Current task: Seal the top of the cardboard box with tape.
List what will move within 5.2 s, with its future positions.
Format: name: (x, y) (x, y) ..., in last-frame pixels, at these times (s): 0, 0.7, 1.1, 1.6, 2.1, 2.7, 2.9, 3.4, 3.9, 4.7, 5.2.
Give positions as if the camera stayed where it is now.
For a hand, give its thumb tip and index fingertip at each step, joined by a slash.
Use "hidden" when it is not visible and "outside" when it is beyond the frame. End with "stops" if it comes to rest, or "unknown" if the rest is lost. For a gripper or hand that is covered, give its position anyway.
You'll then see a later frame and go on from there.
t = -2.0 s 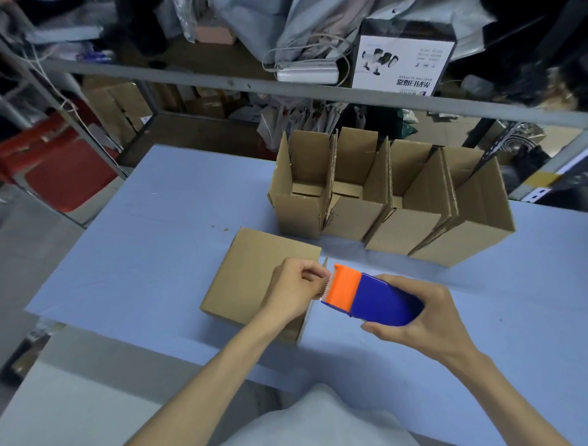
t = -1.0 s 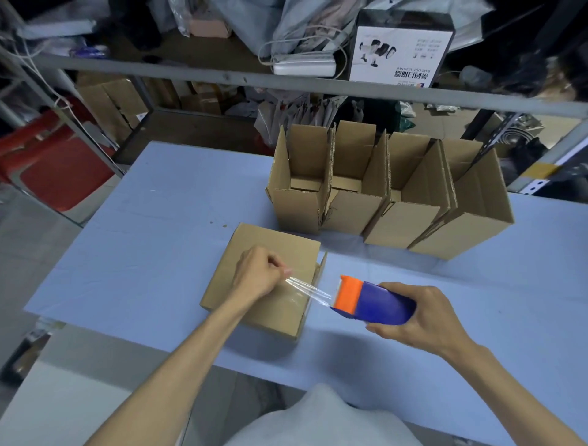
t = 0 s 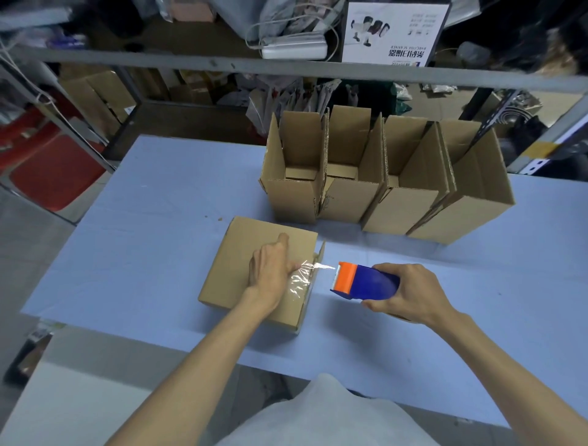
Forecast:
orange and blue tape dispenser: (365, 282) (334, 274) (364, 255) (374, 264) (389, 277) stops
brown cardboard box: (259, 274) (259, 274) (259, 274) (261, 273) (273, 271) (286, 275) (290, 271) (304, 275) (303, 271) (303, 266) (301, 266)
left hand: (300, 261)/(284, 246) (295, 265)/(304, 253) (314, 277)/(320, 279) (324, 269)/(318, 232) (285, 210)/(271, 212) (294, 214)/(281, 234) (293, 231)/(279, 248) (302, 258)/(255, 227) (290, 242)/(256, 218) (299, 244)/(298, 238) (298, 257)/(293, 235)
right hand: (364, 303)/(370, 273) (339, 284)/(349, 265) (361, 270)/(374, 246) (371, 284)/(375, 253) (322, 263)/(334, 245) (309, 263)/(319, 232) (307, 260)/(326, 226) (322, 253)/(340, 223) (299, 261)/(339, 218) (315, 244)/(309, 233) (297, 256)/(308, 233)

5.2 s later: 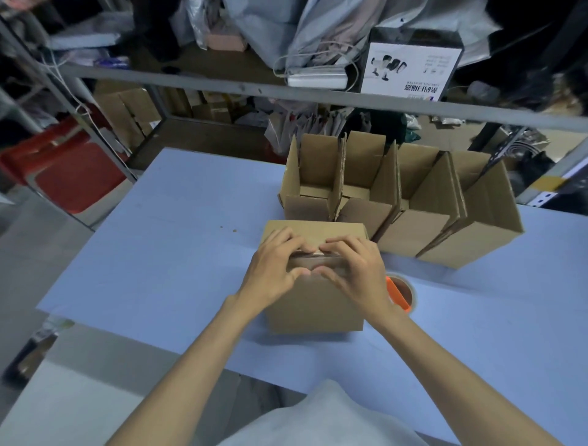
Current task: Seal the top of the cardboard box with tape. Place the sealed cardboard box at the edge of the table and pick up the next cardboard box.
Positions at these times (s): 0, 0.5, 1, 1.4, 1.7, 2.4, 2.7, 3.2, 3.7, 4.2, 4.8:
brown cardboard box: (315, 279) (314, 278) (327, 279) (403, 281) (515, 332) (572, 246) (552, 227) stops
brown cardboard box: (479, 211) (479, 211) (479, 211) (479, 211) (479, 211) (479, 211) (479, 211) (479, 211) (488, 205) (584, 308) (358, 305)
left hand: (313, 270)/(310, 248) (297, 271)/(306, 251) (283, 241)/(283, 227) (366, 262)/(372, 255) (478, 298)/(481, 291) (581, 239)/(575, 216) (559, 224)/(558, 199) (564, 194)/(551, 187) (503, 227)/(509, 230) outside (385, 275)/(406, 255)
right hand: (312, 268)/(324, 248) (313, 273)/(324, 248) (357, 269)/(366, 235) (458, 277)/(456, 257) (563, 345)/(575, 327) outside outside outside outside outside (408, 243)/(411, 236)

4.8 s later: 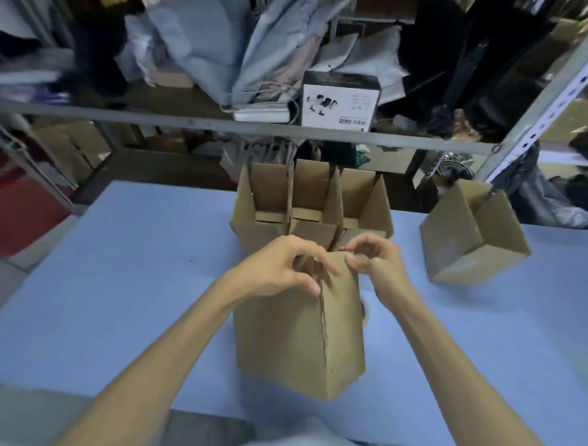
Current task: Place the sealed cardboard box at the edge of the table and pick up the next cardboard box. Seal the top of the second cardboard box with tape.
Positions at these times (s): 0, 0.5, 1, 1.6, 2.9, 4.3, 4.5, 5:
orange and blue tape dispenser: (365, 313) (365, 313) (365, 313) (333, 299) (322, 305) (326, 325) stops
brown cardboard box: (301, 324) (241, 330) (241, 327) (230, 315) stops
left hand: (322, 292)/(339, 272) (277, 275)/(278, 274) (284, 284)/(287, 280) (280, 326)/(271, 281) (286, 300)/(288, 303) (251, 310)/(254, 313) (254, 308)/(251, 312) (259, 321)/(253, 324)
right hand: (346, 260)/(347, 254) (274, 282)/(276, 283) (287, 309)/(288, 319) (325, 318)/(339, 303) (318, 334)/(331, 296) (325, 349)/(333, 317) stops

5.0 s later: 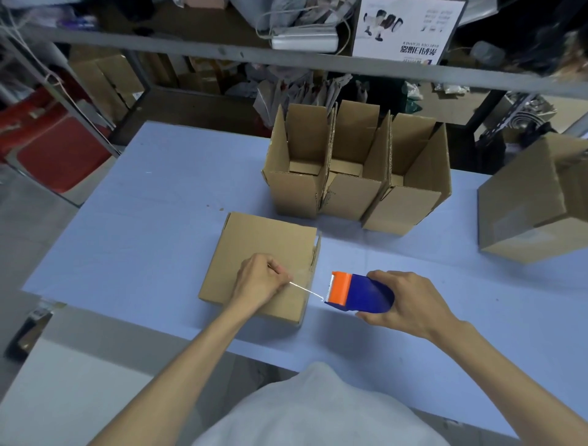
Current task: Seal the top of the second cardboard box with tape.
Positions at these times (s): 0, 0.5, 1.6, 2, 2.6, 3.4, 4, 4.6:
orange and blue tape dispenser: (359, 292) (356, 292) (358, 284) (366, 277) (363, 272) (370, 279) (381, 274) (376, 272)
left hand: (289, 276)/(283, 279) (295, 274)/(273, 278) (305, 278)/(316, 281) (323, 247)/(336, 258) (324, 262)/(329, 263) (280, 254)/(282, 258) (297, 255)/(278, 235) (300, 256)/(269, 238)
right hand: (357, 315)/(364, 282) (356, 312)/(363, 285) (359, 301)/(368, 281) (354, 308)/(367, 256) (353, 308)/(362, 251) (368, 307)/(368, 265) (381, 297)/(381, 260) (379, 294)/(379, 261)

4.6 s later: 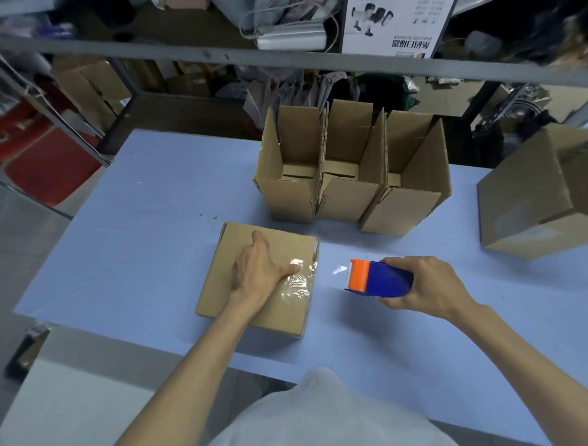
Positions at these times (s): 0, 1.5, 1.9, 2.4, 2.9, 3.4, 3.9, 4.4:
orange and blue tape dispenser: (379, 279) (383, 257) (380, 255) (376, 286) stops
brown cardboard box: (258, 278) (259, 278) (267, 276) (303, 246) (298, 281) (297, 277) (293, 281) (297, 283)
left hand: (299, 265)/(266, 247) (316, 259)/(321, 233) (321, 255)/(311, 233) (283, 235)/(254, 196) (281, 247)/(245, 233) (277, 242)/(253, 246) (260, 246)/(241, 247) (289, 252)/(287, 252)
right hand: (382, 301)/(380, 267) (374, 278)/(372, 240) (357, 277)/(361, 252) (324, 242)/(361, 214) (300, 257)/(359, 219) (286, 264)/(337, 235) (321, 240)/(339, 215) (301, 261)/(302, 251)

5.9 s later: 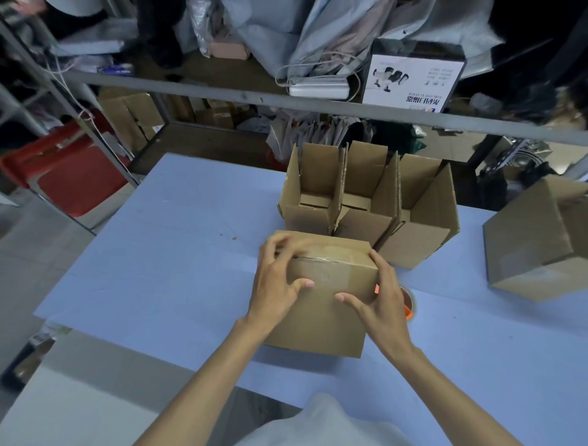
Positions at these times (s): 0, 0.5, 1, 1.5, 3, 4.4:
orange and blue tape dispenser: (401, 303) (401, 303) (401, 303) (401, 303) (401, 303) (409, 279)
brown cardboard box: (320, 294) (299, 279) (302, 290) (307, 290) (301, 311) (285, 291)
left hand: (315, 282)/(307, 240) (274, 261)/(266, 255) (286, 319)/(274, 293) (287, 284)/(269, 248) (332, 267)/(340, 263) (343, 280)/(342, 246)
right hand: (335, 293)/(369, 248) (333, 293)/(355, 249) (341, 286)/(345, 259) (345, 275)/(354, 253) (347, 305)/(368, 334) (388, 315)/(398, 310)

